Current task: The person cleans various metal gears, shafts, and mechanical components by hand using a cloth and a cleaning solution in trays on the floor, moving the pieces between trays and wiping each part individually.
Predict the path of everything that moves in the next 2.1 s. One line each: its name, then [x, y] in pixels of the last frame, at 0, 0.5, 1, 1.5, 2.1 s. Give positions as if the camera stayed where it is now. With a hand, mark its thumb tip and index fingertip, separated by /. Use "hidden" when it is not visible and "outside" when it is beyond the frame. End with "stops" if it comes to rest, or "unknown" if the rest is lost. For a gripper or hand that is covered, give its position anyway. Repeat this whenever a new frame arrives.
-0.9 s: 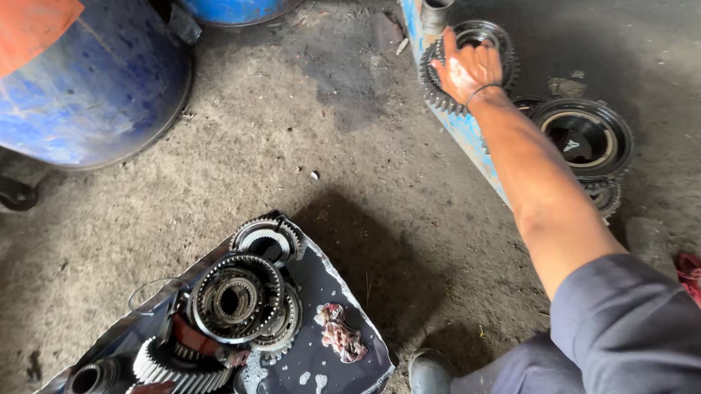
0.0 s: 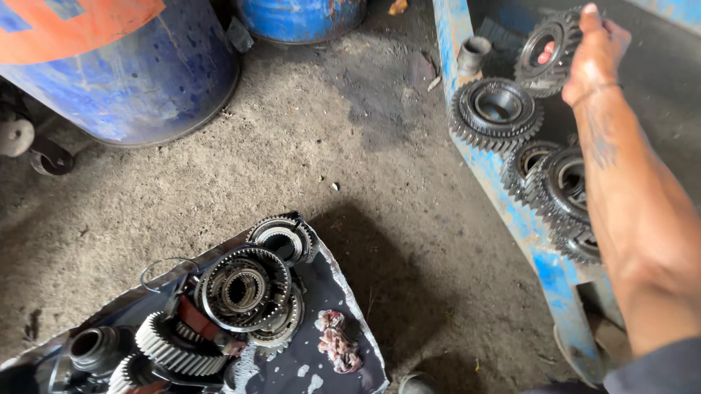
double stepped metal gear: [551, 53] [349, 200] [238, 368] [249, 371] [243, 390]
left hand: [188, 367]/[181, 347] [262, 374]/[250, 338] [254, 384]/[211, 367] [256, 388]/[233, 366] outside
right hand: [592, 8]/[580, 20] [361, 159]/[342, 151] [225, 343]/[218, 340] [232, 350]/[233, 359] outside/[227, 375]

